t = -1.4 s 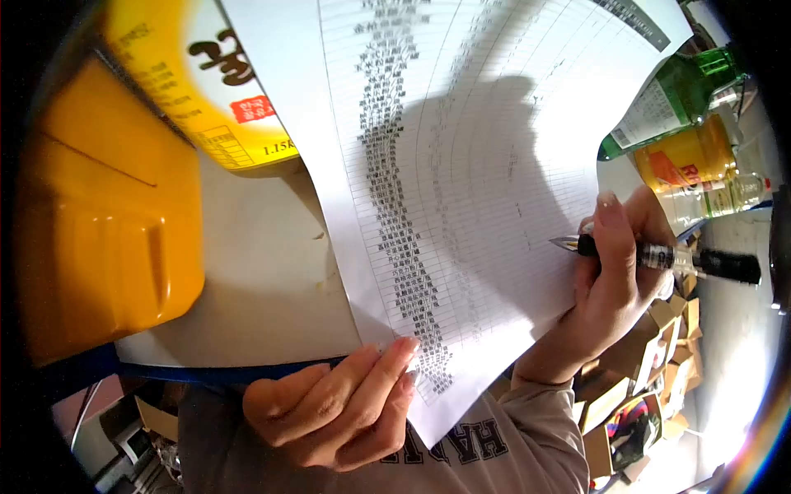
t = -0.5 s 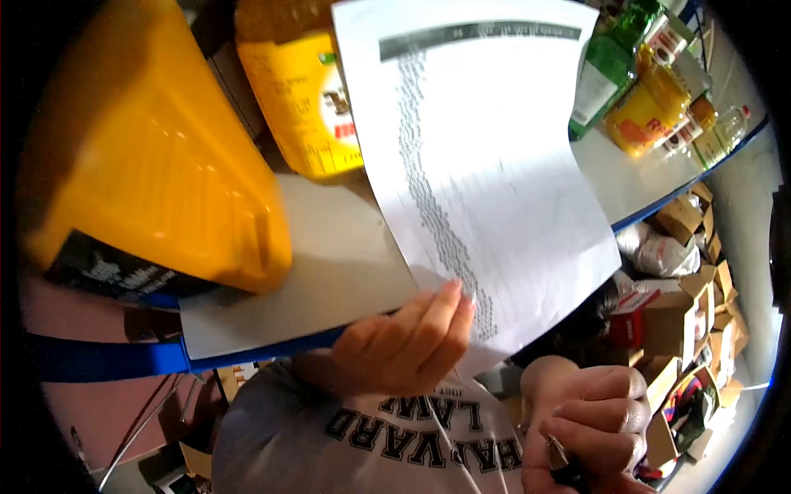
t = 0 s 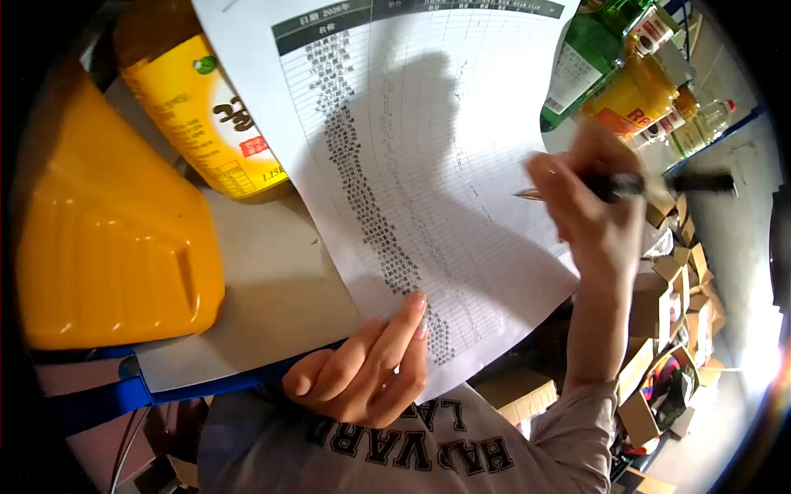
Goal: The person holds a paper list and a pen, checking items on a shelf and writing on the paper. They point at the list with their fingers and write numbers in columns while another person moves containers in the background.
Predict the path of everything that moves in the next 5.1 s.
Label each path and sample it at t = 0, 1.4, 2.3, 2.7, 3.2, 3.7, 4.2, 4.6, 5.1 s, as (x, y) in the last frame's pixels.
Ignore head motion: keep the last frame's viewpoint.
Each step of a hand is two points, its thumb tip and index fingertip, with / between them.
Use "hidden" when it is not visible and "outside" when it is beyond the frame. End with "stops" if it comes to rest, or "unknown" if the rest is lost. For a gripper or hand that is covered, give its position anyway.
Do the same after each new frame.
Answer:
printed paper list: (426, 179) (403, 174) (400, 167) (416, 151) (405, 158) (415, 163) (398, 168) (390, 168) (389, 163)
black pen: (628, 185) (565, 185) (565, 182) (558, 165) (549, 163) (575, 176) (562, 164) (568, 173) (584, 168)
left hand: (417, 343)/(401, 344) (401, 325)/(394, 323) (400, 323)/(395, 318) (400, 329)/(394, 324) (392, 325)/(388, 319) (401, 331)/(406, 324) (403, 323)/(403, 320) (409, 323)/(408, 316) (410, 328)/(407, 321)
right hand: (539, 164)/(569, 186) (493, 171)/(531, 198) (500, 160)/(532, 196) (491, 147)/(517, 189) (533, 126)/(505, 191) (477, 175)/(521, 205) (474, 171)/(532, 196) (505, 169)/(543, 194) (517, 166)/(554, 189)

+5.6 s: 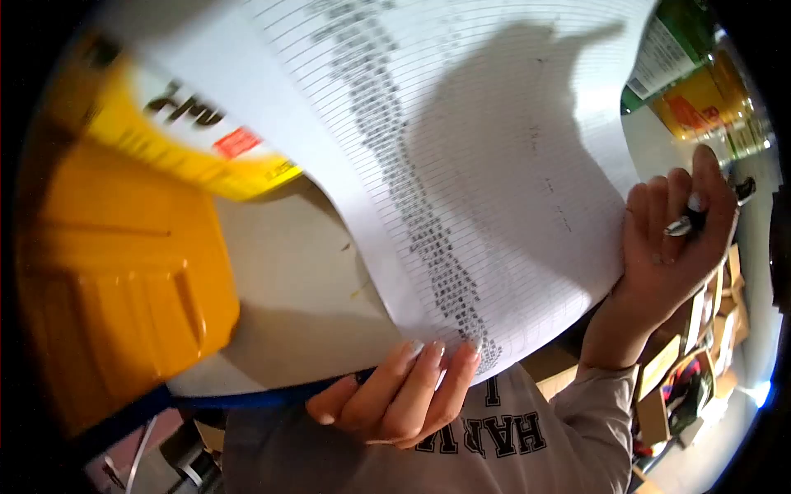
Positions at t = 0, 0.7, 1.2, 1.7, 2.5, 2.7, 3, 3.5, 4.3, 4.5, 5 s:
black pen: (704, 214) (704, 201) (703, 228) (543, 372) (498, 378) (499, 378) (501, 377) (501, 377) (497, 377) (496, 377) (514, 370)
left hand: (466, 360)/(470, 353) (468, 362)/(466, 352) (461, 362)/(464, 350) (468, 369)/(465, 348) (484, 401)/(452, 371) (483, 401)/(452, 371) (481, 395)/(450, 372) (488, 392)/(452, 371) (494, 382)/(453, 371) (485, 397)/(446, 371) (484, 376)/(450, 376)
right hand: (718, 180)/(699, 192) (715, 169)/(710, 188) (725, 222)/(714, 201) (510, 367)/(549, 355) (465, 375)/(497, 377) (464, 372)/(497, 375) (470, 366)/(501, 378) (468, 363)/(505, 379) (458, 386)/(505, 383) (465, 370)/(504, 381) (500, 351)/(525, 376)

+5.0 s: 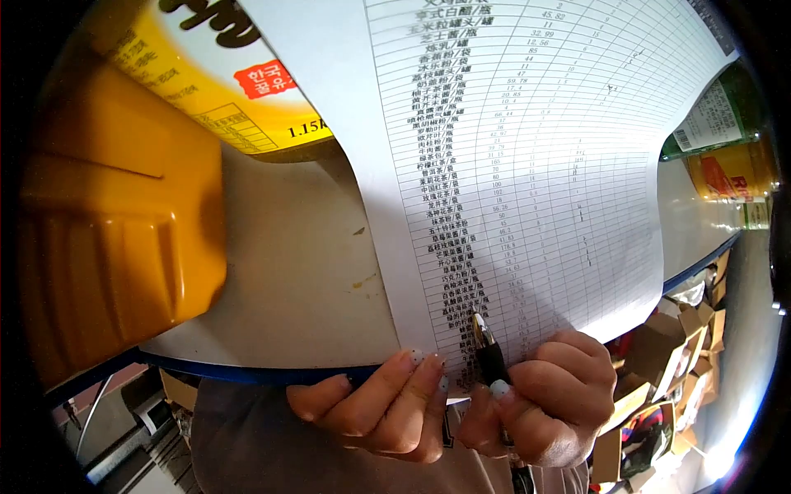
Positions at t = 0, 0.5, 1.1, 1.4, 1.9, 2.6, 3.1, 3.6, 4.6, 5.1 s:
printed paper list: (525, 173) (529, 176) (547, 174) (547, 171) (554, 176) (545, 207) (548, 177) (562, 193) (539, 180) (556, 195)
black pen: (503, 405) (532, 393) (588, 372) (601, 365) (596, 387) (520, 438) (571, 448) (623, 423) (611, 395) (617, 397)
left hand: (468, 402)/(434, 396) (453, 405)/(425, 400) (460, 395)/(437, 393) (462, 396)/(442, 393) (456, 407)/(443, 392) (448, 400)/(455, 372) (450, 379)/(445, 371) (443, 379)/(442, 372) (455, 381)/(451, 369) (452, 378)/(459, 365)
right hand: (492, 382)/(514, 414) (520, 380)/(545, 402) (575, 346)/(595, 362) (588, 334)/(610, 350) (590, 371)/(610, 382) (510, 419)/(544, 422) (553, 432)/(588, 431) (624, 405)/(640, 396) (599, 362)/(627, 345) (582, 418)/(611, 344)

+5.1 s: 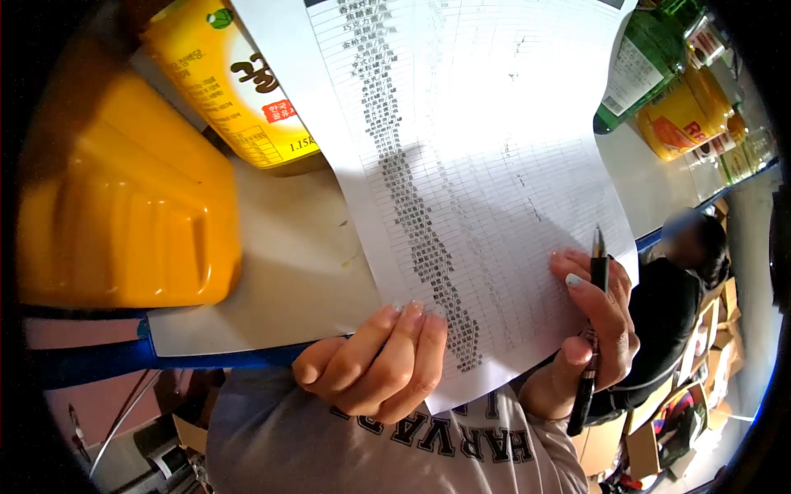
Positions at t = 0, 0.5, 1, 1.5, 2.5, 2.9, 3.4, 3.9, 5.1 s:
printed paper list: (482, 167) (471, 181) (472, 167) (466, 158) (466, 136) (457, 145) (470, 178) (484, 158) (484, 158)
black pen: (593, 327) (572, 337) (575, 350) (593, 370) (654, 135) (656, 163) (686, 208) (675, 220) (670, 190)
left hand: (429, 331)/(435, 322) (425, 331)/(428, 317) (457, 352)/(441, 319) (420, 336)/(428, 322) (464, 309)/(467, 295) (452, 326)/(448, 315) (460, 376)/(461, 371) outside unknown
right hand: (561, 351)/(573, 282) (502, 394)/(542, 304) (568, 343)/(573, 334) (562, 381)/(589, 351) (562, 151)/(608, 169) (580, 165)/(628, 186) (614, 199)/(644, 221) (596, 205)/(627, 245) (596, 166)/(624, 210)

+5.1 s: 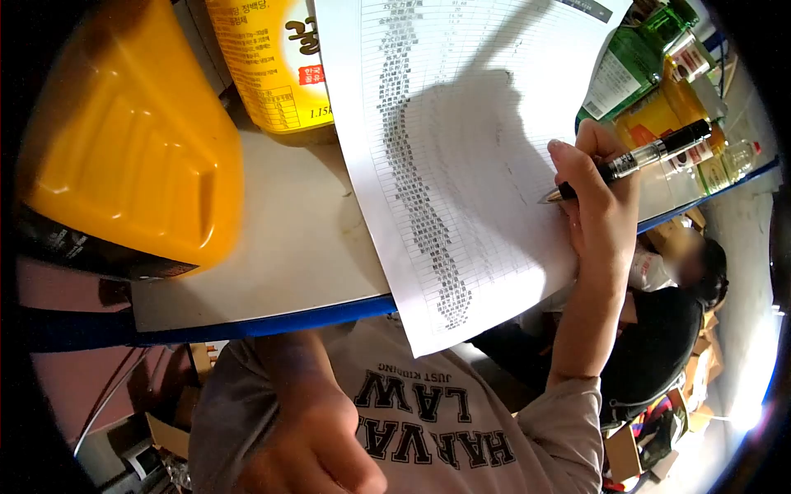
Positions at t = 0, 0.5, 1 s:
black pen: (624, 164) (615, 174) (610, 190)
left hand: outside (458, 340)/(415, 290) (407, 361)/(380, 311)
right hand: (558, 146)/(585, 183) (543, 142)/(570, 186) (529, 145)/(560, 200)

